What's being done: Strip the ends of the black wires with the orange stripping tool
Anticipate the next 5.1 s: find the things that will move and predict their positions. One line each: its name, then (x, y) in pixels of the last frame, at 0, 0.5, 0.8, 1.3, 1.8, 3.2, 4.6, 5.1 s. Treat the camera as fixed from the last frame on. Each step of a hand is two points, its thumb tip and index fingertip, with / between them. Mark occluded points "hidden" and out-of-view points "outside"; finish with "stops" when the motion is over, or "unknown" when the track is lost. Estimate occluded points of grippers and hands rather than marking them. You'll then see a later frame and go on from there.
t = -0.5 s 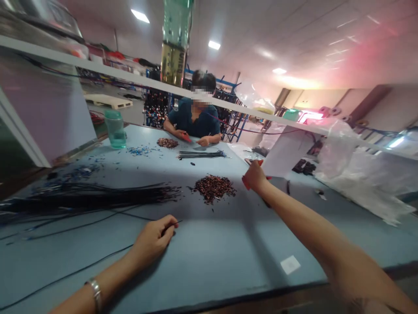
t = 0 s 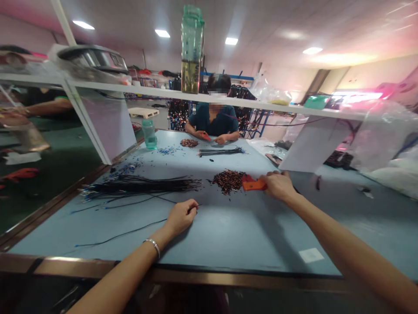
orange wire stripping tool: (256, 184) (241, 181) (277, 194) (282, 213) (243, 201) (242, 206) (245, 208) (245, 208)
single black wire: (137, 229) (137, 229) (136, 229) (138, 229) (168, 215) (179, 204) (181, 198) (182, 197)
left hand: (194, 210)/(197, 212) (193, 209)/(197, 210) (194, 209)/(198, 210) (195, 209)/(197, 211) (214, 185)/(215, 190) (222, 194)/(224, 198) (224, 195)/(227, 199) (224, 195)/(228, 199)
right hand: (265, 187)/(262, 184) (246, 175)/(241, 177) (263, 189)/(267, 194) (277, 224)/(270, 207) (240, 209)/(231, 199) (242, 224)/(232, 218) (240, 222)/(238, 225) (240, 222)/(238, 224)

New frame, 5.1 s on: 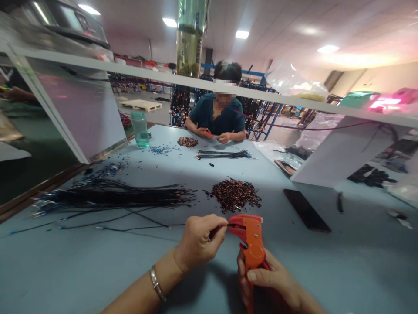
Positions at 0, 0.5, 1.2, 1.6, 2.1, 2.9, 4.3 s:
orange wire stripping tool: (253, 248) (253, 249) (251, 247) (251, 245) (250, 244) (253, 239) (238, 240)
single black wire: (165, 226) (164, 225) (166, 226) (167, 226) (168, 225) (169, 225) (173, 232)
left hand: (224, 226)/(229, 231) (225, 226)/(229, 231) (223, 225)/(228, 230) (223, 225)/(228, 231) (223, 224)/(229, 229) (219, 220)/(224, 224) (226, 224)/(224, 232)
right hand: (247, 275)/(241, 271) (247, 277)/(243, 274) (242, 271)/(244, 279) (242, 270)/(246, 280) (240, 266)/(245, 279) (247, 258)/(240, 257) (242, 249)/(234, 234)

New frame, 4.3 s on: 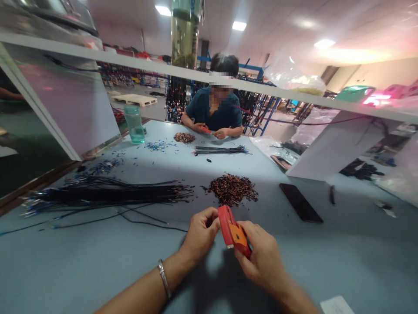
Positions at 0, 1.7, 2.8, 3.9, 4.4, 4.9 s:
orange wire stripping tool: (235, 234) (231, 227) (236, 232) (252, 217) (249, 222) (244, 227)
single black wire: (171, 229) (171, 230) (164, 227) (165, 227) (161, 222) (166, 222)
left hand: (224, 219)/(222, 226) (235, 230)/(231, 232) (218, 208)/(221, 216) (215, 208)/(217, 200) (215, 205)/(214, 207) (218, 208)/(218, 214)
right hand: (239, 242)/(232, 228) (239, 231)/(241, 236) (249, 236)/(242, 224) (248, 235)/(245, 219) (258, 259)/(236, 234) (255, 265)/(233, 243)

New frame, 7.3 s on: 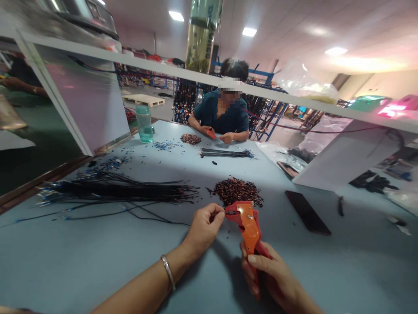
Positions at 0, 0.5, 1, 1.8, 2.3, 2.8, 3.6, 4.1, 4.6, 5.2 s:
orange wire stripping tool: (250, 232) (253, 225) (248, 233) (235, 235) (235, 233) (235, 229) (263, 218) (250, 230) (249, 232) (251, 234)
left hand: (227, 213)/(225, 219) (221, 211)/(219, 217) (227, 216)/(223, 220) (242, 231)/(237, 232) (242, 235)/(240, 233) (242, 233)/(235, 233) (213, 210)/(217, 211) (220, 212)/(222, 215) (223, 215)/(225, 219) (223, 216)/(228, 219)
right hand: (247, 256)/(245, 257) (259, 252)/(243, 239) (248, 246)/(246, 227) (247, 242)/(243, 225) (246, 241)/(243, 228) (248, 242)/(241, 234) (259, 241)/(248, 233) (255, 257)/(240, 248) (255, 260)/(239, 252) (254, 260)/(245, 260)

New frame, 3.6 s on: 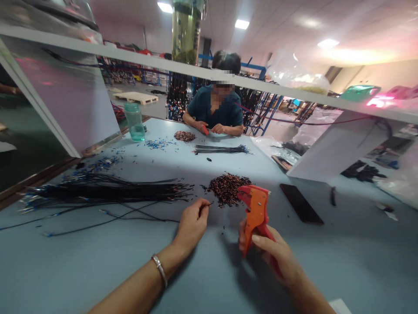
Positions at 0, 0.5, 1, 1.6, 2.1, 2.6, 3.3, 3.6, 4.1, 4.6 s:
orange wire stripping tool: (257, 214) (244, 226) (243, 228) (246, 230) (246, 230) (246, 231) (244, 231) (245, 227) (256, 219) (229, 227)
single black wire: (159, 220) (162, 218) (166, 217) (168, 216) (168, 213) (169, 213) (169, 217) stops
left hand: (208, 207)/(211, 208) (214, 209)/(217, 212) (217, 212)/(219, 216) (217, 213)/(222, 216) (217, 213)/(222, 217) (217, 215)/(222, 217) (215, 215)/(223, 218) (216, 212)/(221, 217) (218, 214)/(220, 218) (229, 223)/(229, 224)
right hand: (253, 237)/(242, 229) (249, 252)/(235, 244) (249, 256)/(234, 248) (248, 256)/(240, 256) (251, 257)/(241, 256) (248, 257)/(242, 258) (242, 252)/(243, 258) (242, 248)/(242, 254) (247, 242)/(241, 238) (240, 235)/(234, 218)

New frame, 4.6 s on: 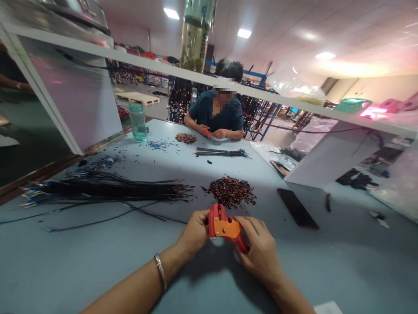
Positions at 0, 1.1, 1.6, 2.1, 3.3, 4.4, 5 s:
orange wire stripping tool: (228, 228) (229, 227) (249, 212) (253, 213) (242, 229) stops
left hand: (229, 223)/(229, 224) (231, 224)/(229, 228) (220, 212)/(222, 214) (212, 203)/(214, 207) (217, 210)/(220, 214) (218, 212)/(221, 218) (218, 213)/(222, 218)
right hand: (239, 236)/(234, 219) (240, 239)/(233, 231) (239, 226)/(238, 225) (251, 233)/(240, 222) (248, 258)/(233, 249) (246, 258)/(237, 257) (241, 256)/(241, 260)

